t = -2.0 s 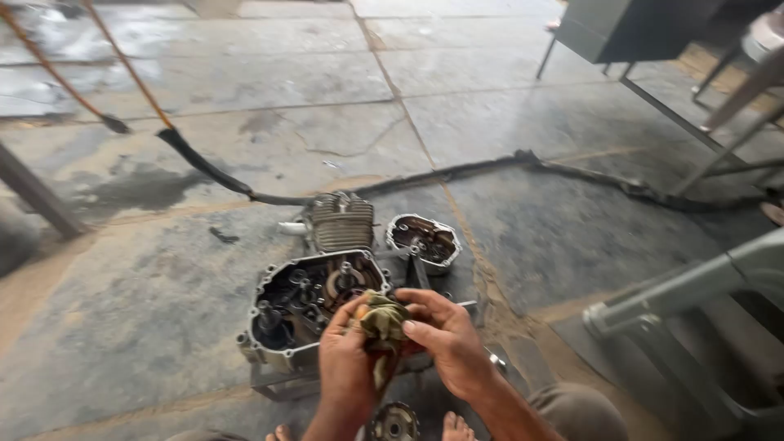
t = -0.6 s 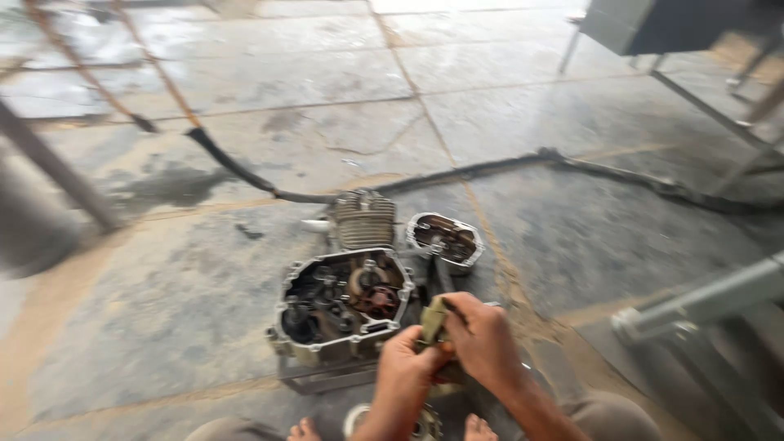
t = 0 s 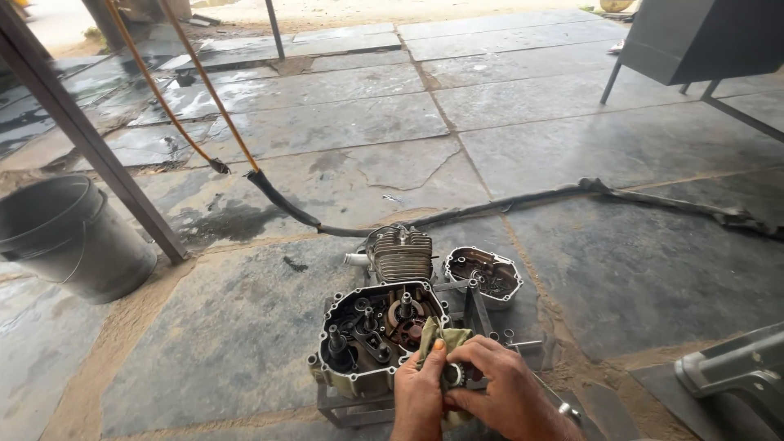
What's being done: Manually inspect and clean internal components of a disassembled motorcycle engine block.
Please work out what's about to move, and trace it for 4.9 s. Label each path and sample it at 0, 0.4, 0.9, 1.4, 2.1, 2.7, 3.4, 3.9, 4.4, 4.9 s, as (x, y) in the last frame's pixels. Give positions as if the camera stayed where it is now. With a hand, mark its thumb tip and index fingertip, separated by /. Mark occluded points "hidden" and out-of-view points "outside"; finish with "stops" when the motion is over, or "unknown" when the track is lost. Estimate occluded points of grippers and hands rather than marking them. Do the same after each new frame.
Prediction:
olive green cleaning rag: (441, 342) (442, 339) (435, 343) (428, 390) (392, 395) (376, 358) (393, 365) (390, 366) (400, 362) (398, 361)
small steel gear: (454, 374) (461, 373) (477, 351) (492, 330) (474, 318) (409, 294) (411, 300) stops
left hand: (437, 342)/(451, 347) (441, 347)/(451, 344) (441, 350)/(444, 342) (401, 336)/(429, 377) (404, 312)/(385, 339) (390, 293)/(390, 293) (409, 325)/(399, 293) (408, 314)/(397, 293) (411, 314)/(401, 292) (409, 312)/(404, 289)
right hand: (444, 399)/(449, 360) (462, 400)/(466, 364) (462, 386)/(453, 346) (481, 349)/(482, 309) (459, 332)/(470, 300) (405, 313)/(404, 279) (408, 318)/(405, 287) (431, 306)/(407, 280) (422, 307)/(408, 298) (411, 297)/(405, 294)

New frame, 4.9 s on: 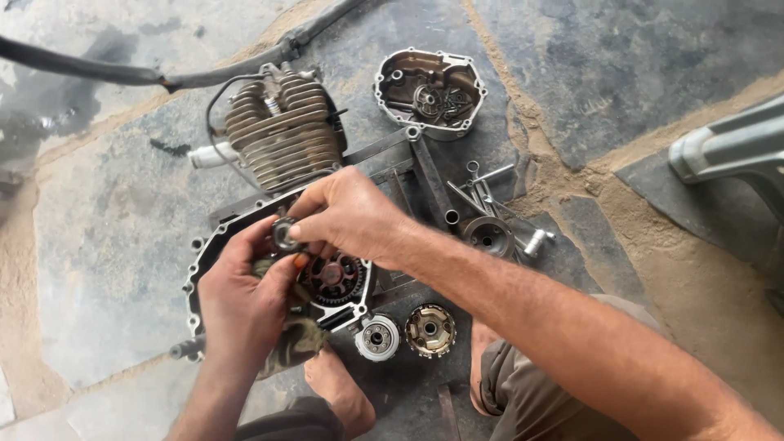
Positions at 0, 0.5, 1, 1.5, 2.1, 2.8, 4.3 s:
olive green cleaning rag: (298, 341) (286, 342) (292, 338) (298, 333) (295, 333) (289, 334) (291, 319)
left hand: (297, 257)/(281, 218) (295, 257)/(271, 216) (302, 254)/(279, 222) (302, 250)/(279, 215) (299, 253)/(278, 211) (303, 247)/(281, 215) (287, 243)/(286, 211)
right hand: (294, 231)/(288, 220) (304, 229)/(292, 214) (308, 225)/(295, 219) (311, 224)/(301, 219) (312, 223)/(308, 227) (312, 238)/(285, 210) (309, 235)/(291, 208)

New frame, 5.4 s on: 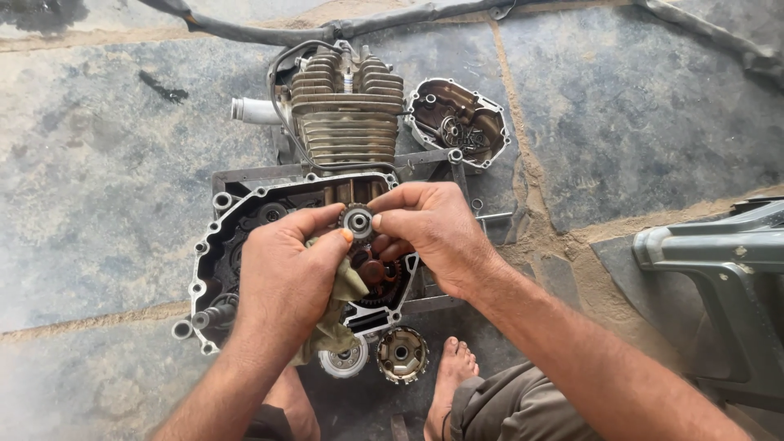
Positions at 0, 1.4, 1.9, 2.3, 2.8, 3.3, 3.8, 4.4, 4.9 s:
olive green cleaning rag: (336, 312) (343, 302) (345, 302) (332, 342) (328, 340) (323, 343) (337, 351) (329, 355) (327, 355)
small steel gear: (358, 222) (358, 223) (359, 222) (353, 225) (347, 228) (341, 236) (345, 245) stops
left hand: (342, 231)/(345, 207) (340, 233)/(345, 209) (341, 231)/(348, 211) (367, 249)/(340, 203) (366, 244)/(339, 213) (345, 260)/(331, 214) (352, 265)/(345, 236) (350, 265)/(347, 228) (353, 265)/(338, 228)
right hand: (375, 221)/(367, 215) (380, 224)/(368, 214) (378, 222)/(366, 215) (405, 218)/(385, 195) (404, 214)/(388, 188) (444, 183)/(434, 156) (464, 185)/(468, 153) (449, 188)/(458, 155) (452, 189)/(464, 158)

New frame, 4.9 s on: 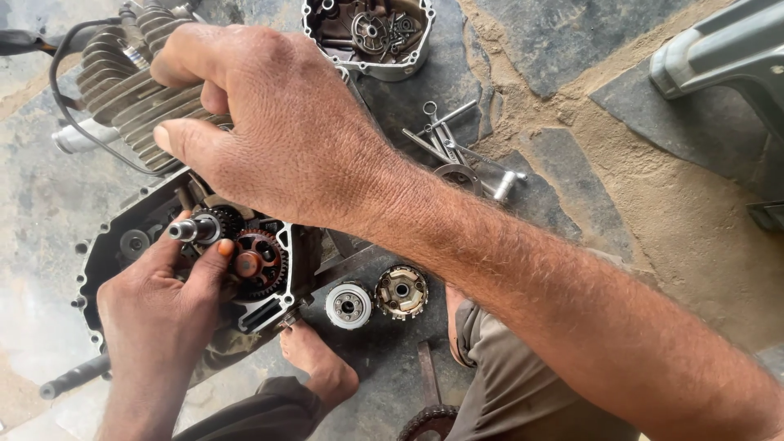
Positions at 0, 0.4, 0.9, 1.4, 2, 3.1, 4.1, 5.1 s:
olive green cleaning rag: (229, 344) (222, 346) (218, 343) (235, 339) (231, 341) (229, 346) (243, 335) (239, 344)
left hand: (222, 244)/(194, 211) (218, 243)/(201, 221) (206, 242)/(188, 206) (218, 241)/(204, 205) (210, 237)/(201, 208) (221, 244)/(194, 203) (220, 237)/(197, 203) (226, 247)/(217, 215)
right hand: (168, 133)/(170, 78) (168, 137)/(163, 74) (178, 133)/(173, 73) (161, 132)/(158, 72) (190, 159)/(181, 102) (214, 183)/(208, 135) (224, 170)/(224, 136) (216, 184)/(208, 143)

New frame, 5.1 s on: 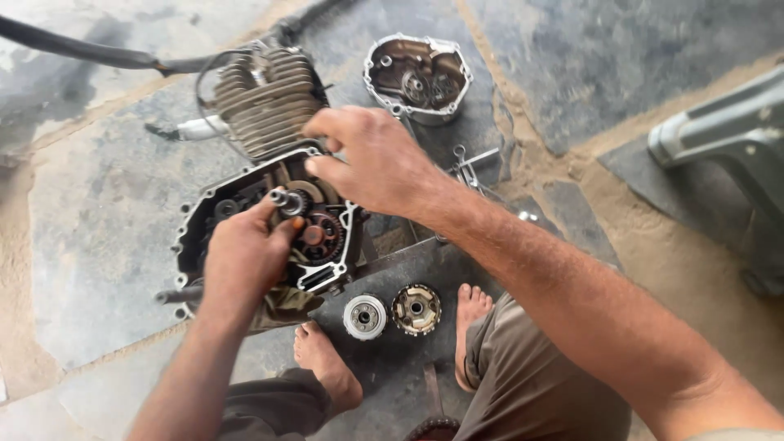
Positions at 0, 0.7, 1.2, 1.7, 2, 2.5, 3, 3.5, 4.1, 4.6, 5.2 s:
olive green cleaning rag: (287, 304) hidden hidden (35, 384) hidden hidden hidden hidden hidden hidden outside
small steel gear: (292, 203) (233, 220) hidden hidden hidden hidden hidden hidden hidden hidden (234, 245)
left hand: (295, 220)/(291, 195) outside outside outside (73, 296)/(91, 297) outside outside outside outside outside outside
right hand: (315, 161)/(313, 133) (271, 211)/(259, 180) (172, 318)/(133, 251) (214, 286)/(209, 243) (206, 263)/(216, 235) (230, 264)/(236, 249) (249, 249)/(263, 233) (245, 251)/(249, 235) (252, 258)/(242, 239) (263, 255)/(247, 239) (247, 252)/(232, 239)

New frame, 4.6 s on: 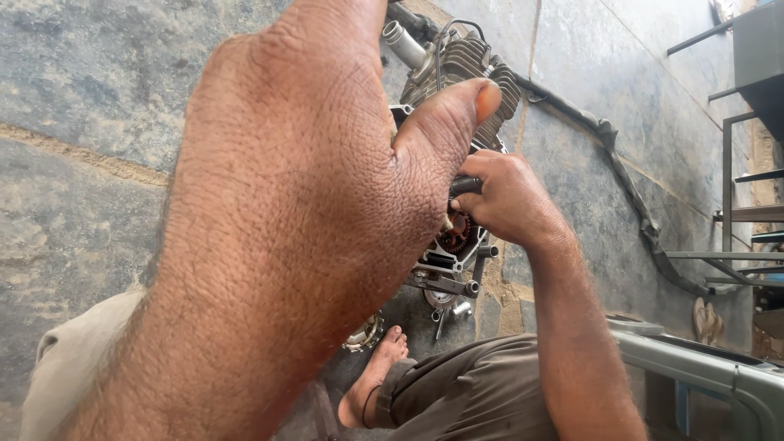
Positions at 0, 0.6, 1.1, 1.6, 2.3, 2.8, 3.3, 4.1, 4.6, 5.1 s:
olive green cleaning rag: hidden (425, 195) (385, 169) (373, 172) (322, 192) (297, 200) (273, 208) (264, 205) hidden hidden
left hand: (482, 92)/(420, 52) (458, 82)/outside (419, 88)/outside (406, 101)/(354, 6) (472, 49)/outside (409, 76)/outside (397, 68)/outside (397, 56)/outside (388, 62)/outside (415, 85)/(380, 12)
right hand: (455, 205)/(450, 183) (450, 193)/(441, 172) (478, 197)/(435, 172) (461, 191)/(456, 148) (448, 185)/(446, 157) (435, 175)/(449, 168) (435, 182)/(455, 179) (437, 176)/(450, 154) (424, 168)/(456, 178) (430, 177)/(442, 163)

